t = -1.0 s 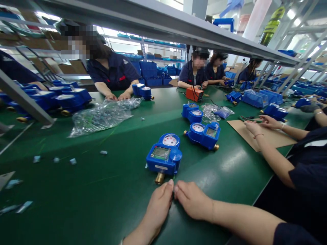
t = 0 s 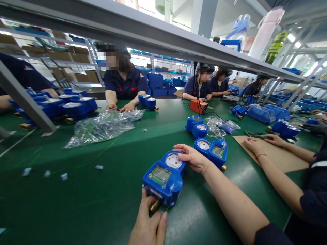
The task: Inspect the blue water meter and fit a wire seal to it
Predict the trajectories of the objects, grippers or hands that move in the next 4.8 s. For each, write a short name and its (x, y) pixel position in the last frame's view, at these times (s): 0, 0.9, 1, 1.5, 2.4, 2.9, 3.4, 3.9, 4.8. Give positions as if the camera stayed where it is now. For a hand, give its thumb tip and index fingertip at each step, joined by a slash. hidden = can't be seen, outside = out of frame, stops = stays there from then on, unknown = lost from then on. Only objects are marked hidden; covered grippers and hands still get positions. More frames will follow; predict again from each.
blue water meter: (165, 178) (167, 180) (167, 180) (167, 180) (167, 180) (167, 180) (167, 180) (167, 180) (171, 201)
small plastic seal with green wire: (165, 215) (176, 225) (174, 224) (174, 222) (172, 222) (172, 220) (173, 212) (173, 213) (201, 219)
left hand: (165, 217)/(164, 225) (174, 214)/(171, 236) (172, 214)/(168, 234) (175, 218)/(176, 237) (173, 211)/(171, 232) (173, 208)/(173, 229) (173, 207)/(174, 225) (168, 210)/(167, 232) (153, 189)/(143, 213)
right hand: (178, 157)/(175, 147) (180, 233)/(177, 227) (178, 226)/(177, 229) (175, 233)/(174, 241) (175, 222)/(172, 235) (175, 218)/(183, 221) (175, 222)/(175, 229) (174, 209)/(175, 224) (198, 176)/(179, 176)

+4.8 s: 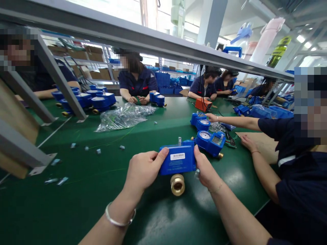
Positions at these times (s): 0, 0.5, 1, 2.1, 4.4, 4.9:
blue water meter: (177, 162) (159, 161) (160, 158) outside hidden hidden
small plastic seal with green wire: (197, 174) (191, 175) (191, 172) hidden hidden hidden
right hand: (196, 148)/(183, 151) (185, 140)/(184, 161) (186, 139)/(185, 162) unknown

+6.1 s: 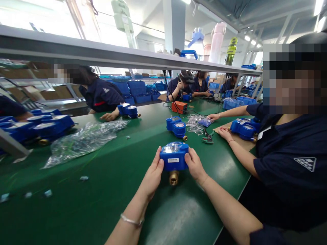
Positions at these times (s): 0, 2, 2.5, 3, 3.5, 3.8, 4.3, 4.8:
blue water meter: (174, 157) (152, 187) stops
small plastic seal with green wire: hidden outside outside (161, 219) (188, 199) (188, 199) (195, 199) (195, 201)
left hand: (163, 158)/(161, 148) outside outside (151, 229)/(151, 222) (175, 201)/(175, 199) (174, 200)/(176, 201) (172, 240)/outside (167, 218)/(173, 236)
right hand: (186, 154)/(183, 147) outside (165, 222)/(152, 219) (189, 196)/(187, 196) (185, 192)/(185, 193) (178, 194)/(179, 197) (188, 204)/(182, 194) (188, 201)/(186, 196)

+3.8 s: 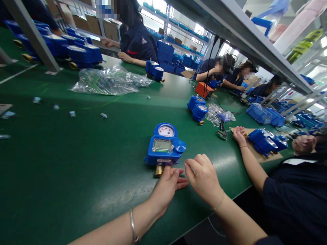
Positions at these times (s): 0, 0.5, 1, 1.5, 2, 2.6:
small plastic seal with green wire: (184, 173) (190, 176) (192, 178) (192, 181) (190, 183) (188, 185)
left hand: (180, 168)/(180, 170) (169, 198)/(167, 209) (177, 180)/(176, 196) (180, 185)/(181, 183) (180, 184)/(180, 189) (178, 184)/(178, 190)
right hand: (188, 165)/(186, 168) (191, 177)/(188, 167) (195, 176)/(192, 171) (195, 175)/(192, 174) (192, 178)/(189, 179) (191, 179)/(189, 180)

